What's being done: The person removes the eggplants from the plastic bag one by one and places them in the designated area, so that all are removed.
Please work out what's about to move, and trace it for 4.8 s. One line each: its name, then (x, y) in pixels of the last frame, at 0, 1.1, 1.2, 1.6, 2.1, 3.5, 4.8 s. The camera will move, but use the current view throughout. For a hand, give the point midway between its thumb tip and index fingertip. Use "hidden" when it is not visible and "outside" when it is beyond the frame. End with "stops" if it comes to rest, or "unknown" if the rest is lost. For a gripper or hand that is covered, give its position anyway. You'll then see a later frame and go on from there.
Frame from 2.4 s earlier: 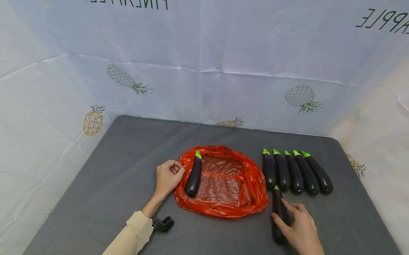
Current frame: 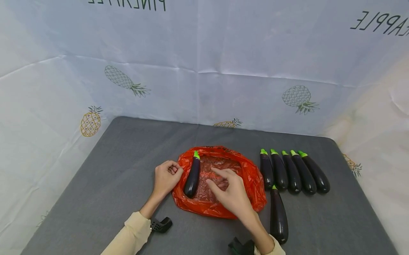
dark purple eggplant with green stem: (193, 176) (193, 176) (193, 176) (194, 176) (196, 175) (221, 176) (275, 199)
right hand: (208, 177) (193, 170) (193, 170) (192, 170) (195, 170) (221, 171) (276, 194)

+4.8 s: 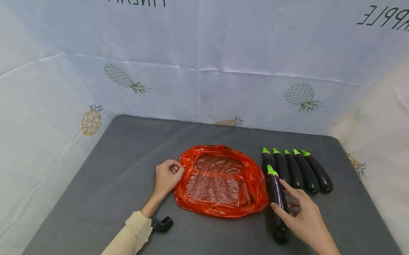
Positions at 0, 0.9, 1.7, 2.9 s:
dark purple eggplant with green stem: (277, 199) (301, 222) (297, 217) hidden
right hand: (278, 195) (301, 217) (298, 214) unknown

